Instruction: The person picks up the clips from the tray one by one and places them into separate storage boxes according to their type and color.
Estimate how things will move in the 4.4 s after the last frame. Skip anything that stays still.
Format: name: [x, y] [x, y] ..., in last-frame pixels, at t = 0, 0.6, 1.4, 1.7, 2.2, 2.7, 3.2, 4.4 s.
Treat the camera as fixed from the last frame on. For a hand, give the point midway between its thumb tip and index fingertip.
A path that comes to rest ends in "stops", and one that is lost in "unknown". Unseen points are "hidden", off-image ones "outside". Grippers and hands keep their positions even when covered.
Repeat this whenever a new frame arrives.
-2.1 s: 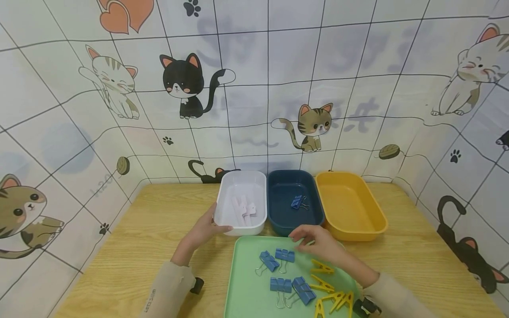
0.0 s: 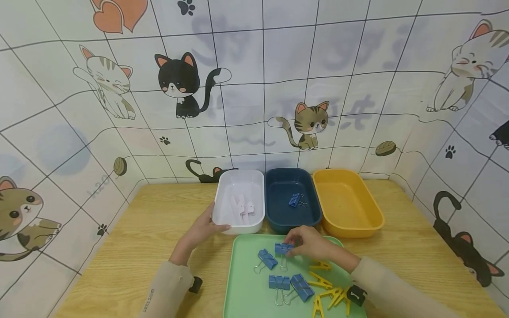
blue binder clip: [284, 249] [283, 249] [284, 234] [285, 226] [286, 216] [288, 206] [291, 199] [290, 188]
right hand: [289, 251] [288, 252] [290, 238] [291, 228] [293, 218] [295, 208] [298, 201] [298, 190]

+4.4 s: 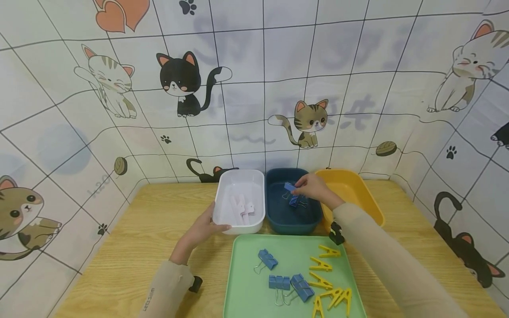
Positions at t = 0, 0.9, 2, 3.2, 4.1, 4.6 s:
blue binder clip: [290, 187] [281, 205] stops
right hand: [298, 190] [298, 189] [302, 201] [305, 241] [308, 275] [306, 284]

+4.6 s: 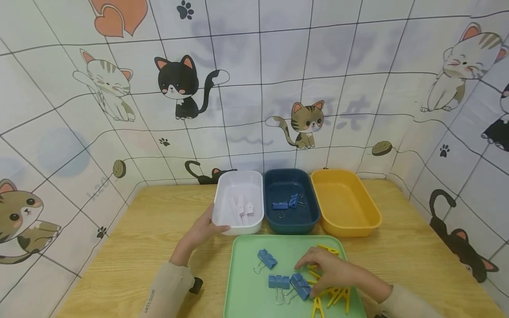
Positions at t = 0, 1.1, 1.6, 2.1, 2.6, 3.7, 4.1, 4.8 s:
blue binder clip: [301, 286] [299, 273] [303, 261] [304, 253] [303, 239] [301, 206] [300, 199] [301, 192]
right hand: [305, 283] [301, 275] [304, 263] [305, 254] [305, 240] [303, 207] [303, 200] [304, 193]

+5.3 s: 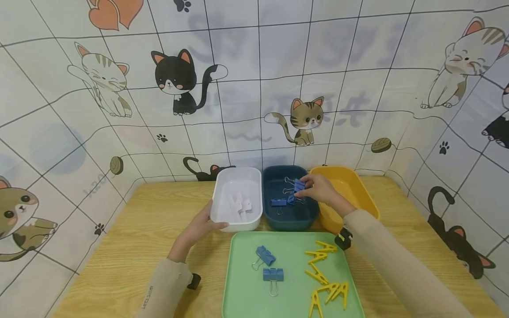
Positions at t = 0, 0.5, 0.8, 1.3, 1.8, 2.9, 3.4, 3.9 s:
right hand: [301, 188] [300, 186] [300, 186] [298, 185] [299, 186] [302, 191] [301, 197] [296, 205]

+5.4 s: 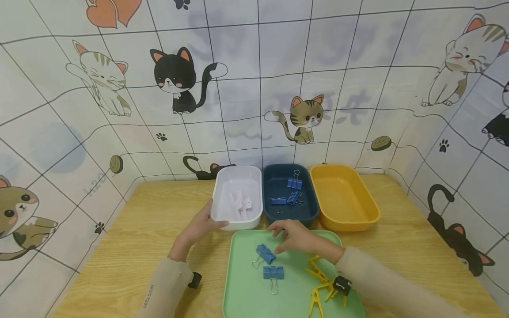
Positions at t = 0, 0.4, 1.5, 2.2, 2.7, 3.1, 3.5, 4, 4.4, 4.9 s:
blue binder clip: [266, 254] [265, 253] [265, 250] [266, 244] [268, 239] [270, 232] [272, 226] [278, 213] [285, 205] [291, 199]
right hand: [274, 242] [272, 251] [268, 251] [270, 246] [271, 241] [273, 235] [276, 228] [282, 215] [288, 206] [294, 200]

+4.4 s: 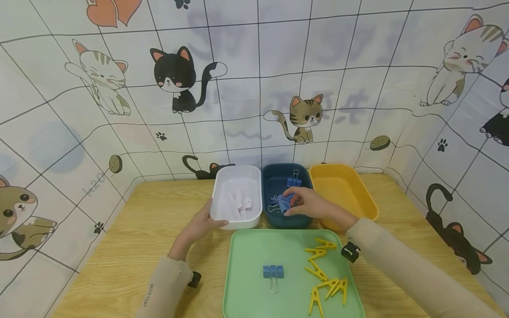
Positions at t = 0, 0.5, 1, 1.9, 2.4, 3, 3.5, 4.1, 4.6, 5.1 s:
blue binder clip: [285, 204] [291, 198] [293, 196] [294, 196] [299, 210] stops
right hand: [287, 206] [294, 200] [297, 197] [297, 196] [298, 196] [301, 200] [297, 205] [293, 216] [290, 227] [286, 246]

